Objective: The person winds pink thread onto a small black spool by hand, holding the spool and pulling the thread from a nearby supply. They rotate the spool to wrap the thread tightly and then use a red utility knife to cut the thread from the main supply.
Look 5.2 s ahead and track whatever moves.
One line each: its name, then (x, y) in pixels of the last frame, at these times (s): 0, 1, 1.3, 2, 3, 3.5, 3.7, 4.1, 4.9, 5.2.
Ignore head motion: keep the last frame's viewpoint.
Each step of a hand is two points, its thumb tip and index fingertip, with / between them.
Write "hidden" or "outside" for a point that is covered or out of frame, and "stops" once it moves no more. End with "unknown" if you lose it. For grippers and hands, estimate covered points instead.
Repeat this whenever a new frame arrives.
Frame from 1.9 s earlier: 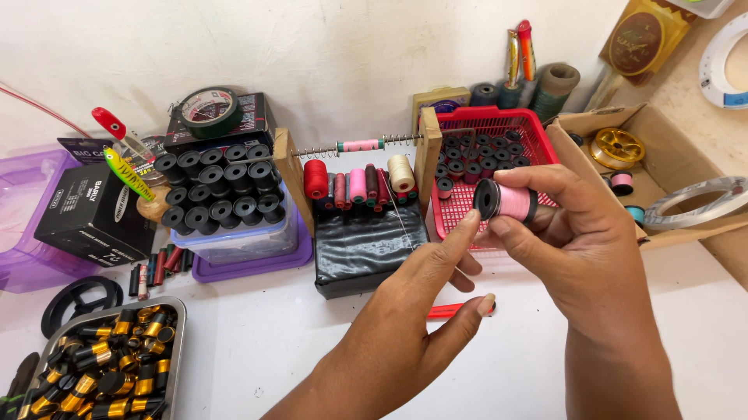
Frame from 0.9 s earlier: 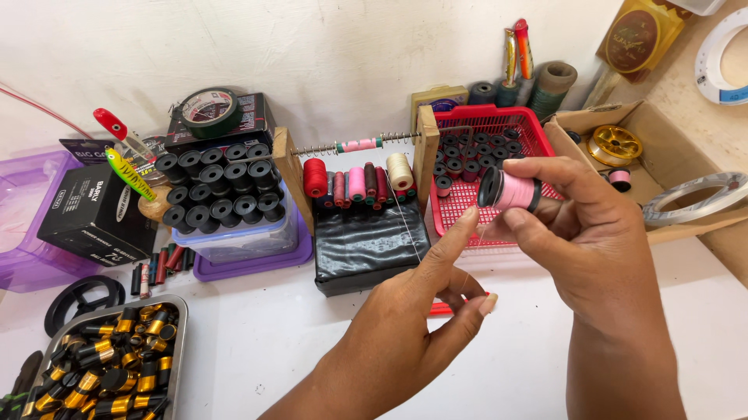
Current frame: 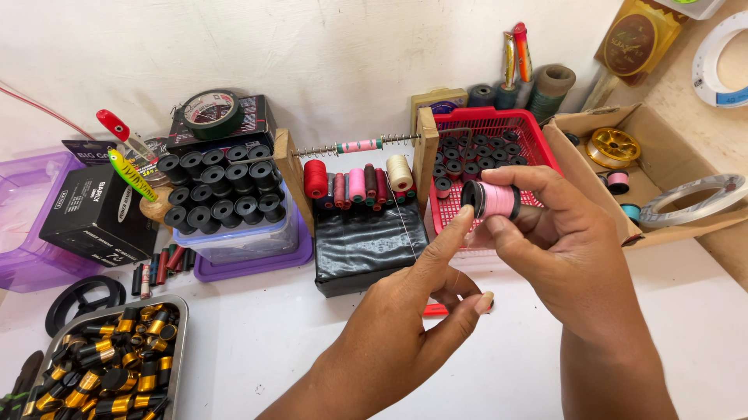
black spool with pink thread: (491, 201) (488, 194) (484, 194) (511, 177) (444, 325) (479, 207) (494, 191) (521, 181) (495, 221) (489, 271)
left hand: (483, 305)/(469, 208) (474, 300)/(461, 206) (472, 299)/(457, 204) (453, 282)/(454, 237) (355, 219)/(363, 183) (391, 274)/(396, 259) (399, 274)/(401, 274) (395, 257)/(393, 260) (376, 231)/(377, 230) (377, 220)/(379, 227)
right hand: (490, 218)/(487, 181) (488, 215)/(483, 173) (487, 216)/(481, 182) (523, 194)/(515, 159) (446, 331)/(448, 335) (478, 234)/(493, 202) (490, 221)/(514, 190) (530, 201)/(548, 181) (520, 221)/(504, 216) (520, 270)/(492, 253)

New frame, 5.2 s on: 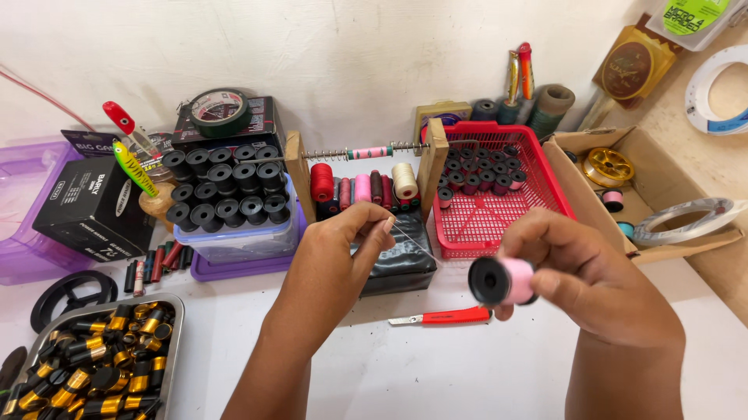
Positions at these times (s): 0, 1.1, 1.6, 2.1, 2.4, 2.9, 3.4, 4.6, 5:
black spool with pink thread: (504, 281) (476, 230) (479, 231) (498, 209) (512, 197) (511, 191) (496, 221) (483, 232) (494, 216)
left hand: (389, 226)/(390, 234) (379, 258)/(381, 251) (403, 248)/(405, 243) (396, 254)/(403, 255) (408, 267)/(407, 271) (408, 254)/(405, 261) (407, 247)/(403, 250) (398, 262)/(401, 254) (399, 272)/(401, 265)
right hand: (538, 281)/(506, 264) (485, 249)/(481, 231) (486, 253)/(481, 234) (499, 237)/(512, 206) (504, 224)/(532, 197) (534, 201)/(529, 183) (527, 219)/(509, 203) (485, 257)/(492, 237) (495, 243)/(512, 218)

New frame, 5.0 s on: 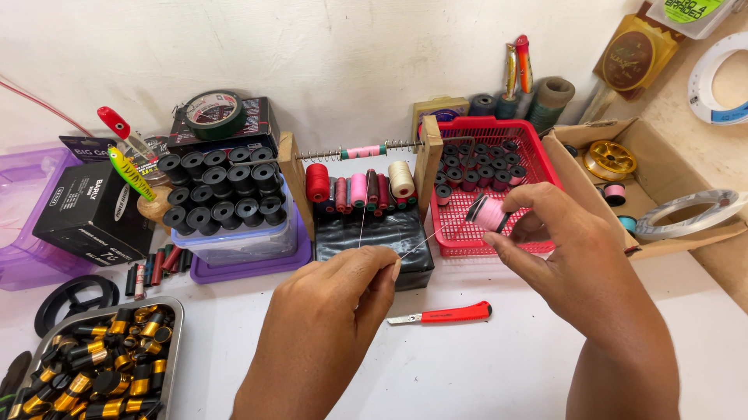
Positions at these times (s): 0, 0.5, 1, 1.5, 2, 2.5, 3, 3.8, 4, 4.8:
black spool with pink thread: (489, 213) (503, 203) (483, 240) (453, 269) (483, 213) (507, 197) (496, 223) (468, 223) (482, 207) (517, 185)
left hand: (390, 273)/(393, 266) (404, 269)/(397, 274) (403, 252)/(403, 253) (363, 233)/(364, 237) (394, 272)/(394, 277) (398, 256)/(397, 263) (396, 239)/(394, 247) (385, 272)/(388, 272) (390, 278)/(392, 277) (390, 253)/(388, 261)
right hand: (490, 241)/(506, 216) (519, 222)/(529, 202) (510, 241)/(498, 233) (454, 284)/(461, 275) (483, 242)/(502, 215) (522, 215)/(533, 195) (525, 221)/(510, 218) (471, 247)/(476, 227) (482, 234)/(493, 209) (537, 187)/(540, 181)

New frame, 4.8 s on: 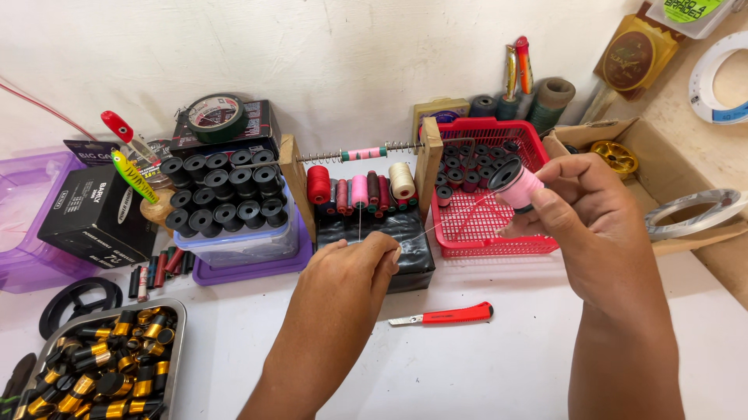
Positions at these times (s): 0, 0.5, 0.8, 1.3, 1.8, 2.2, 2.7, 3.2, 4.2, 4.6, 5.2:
black spool with pink thread: (517, 186) (497, 212) (473, 272) (448, 249) (466, 219) (483, 203) (497, 210) (491, 227) (478, 213) (491, 199) (517, 199)
left hand: (390, 254)/(388, 263) (388, 245)/(384, 254) (380, 240)/(379, 243) (375, 263)/(373, 265) (389, 275)/(385, 278) (393, 265)/(386, 272) (391, 246)/(387, 253) (387, 240)/(385, 248) (395, 264)/(394, 265) (400, 271)/(397, 272) (390, 246)/(387, 254)
right hand: (536, 187)/(539, 182) (526, 207)/(508, 203) (500, 263)/(476, 255) (459, 272)/(454, 253) (470, 245)/(480, 221) (494, 222)/(509, 203) (529, 213)/(515, 203) (526, 225)/(503, 216) (479, 241)/(493, 213) (488, 228)/(509, 199) (544, 209)/(540, 189)

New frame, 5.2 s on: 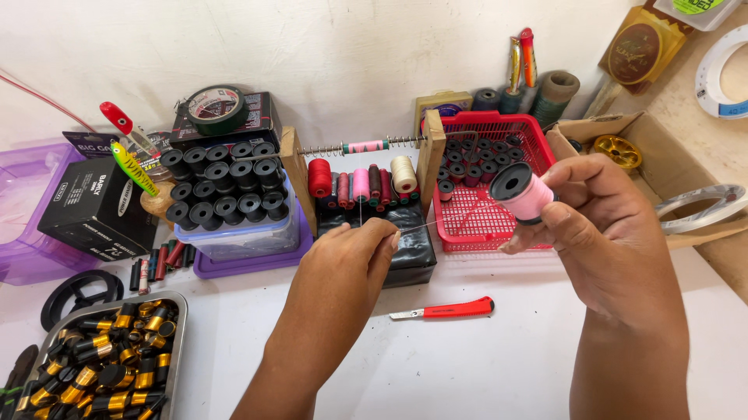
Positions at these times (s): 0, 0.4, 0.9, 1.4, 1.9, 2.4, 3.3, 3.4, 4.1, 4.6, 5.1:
black spool with pink thread: (522, 192) (517, 199) (519, 215) (478, 337) (468, 233) (481, 213) (483, 197) (481, 201) (453, 244) (486, 205) (505, 191)
left hand: (393, 240)/(389, 247) (400, 257)/(403, 267) (391, 244)/(395, 259) (382, 230)/(387, 244) (390, 261)/(387, 263) (387, 267)/(387, 267) (395, 243)/(397, 246) (398, 241)/(398, 247) (381, 242)/(380, 248) (414, 262)/(413, 262) (429, 245)/(427, 256)
right hand: (549, 203)/(546, 183) (546, 201)/(536, 188) (558, 216)/(536, 201) (501, 336)/(486, 320) (471, 258)/(472, 241) (485, 237)/(493, 220) (508, 199)/(504, 195) (510, 202)/(501, 199) (455, 265)/(452, 250) (488, 233)/(502, 203) (511, 219)/(520, 182)

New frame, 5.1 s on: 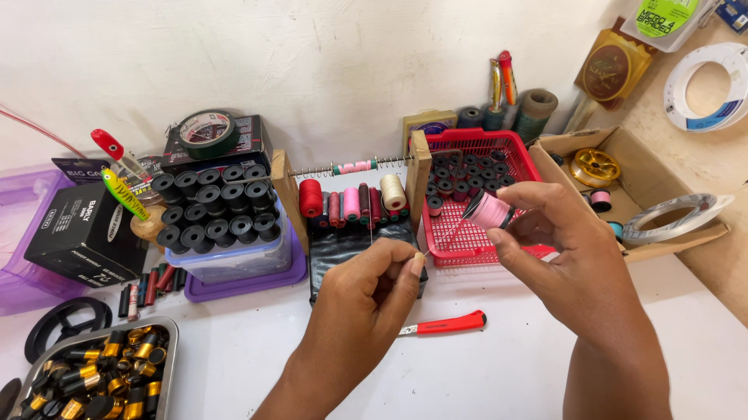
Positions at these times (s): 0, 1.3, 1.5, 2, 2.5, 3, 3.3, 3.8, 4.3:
black spool with pink thread: (489, 210) (494, 198) (499, 200) (505, 201) (499, 196) (501, 198) (499, 198) (507, 193) (505, 194)
left hand: (417, 265)/(417, 276) (445, 290)/(449, 285) (449, 293)/(451, 293) (452, 299)/(457, 291) (442, 286)/(447, 280) (441, 284)/(443, 279) (443, 284)/(447, 279) (440, 278)/(442, 273) (440, 279)/(443, 275)
right hand: (495, 237)/(502, 202) (482, 221)/(497, 188) (494, 214)/(502, 191) (485, 218)/(501, 188) (502, 212)/(495, 177) (488, 214)/(497, 176) (494, 215)/(494, 177) (499, 213)/(505, 172) (510, 209)/(503, 174)

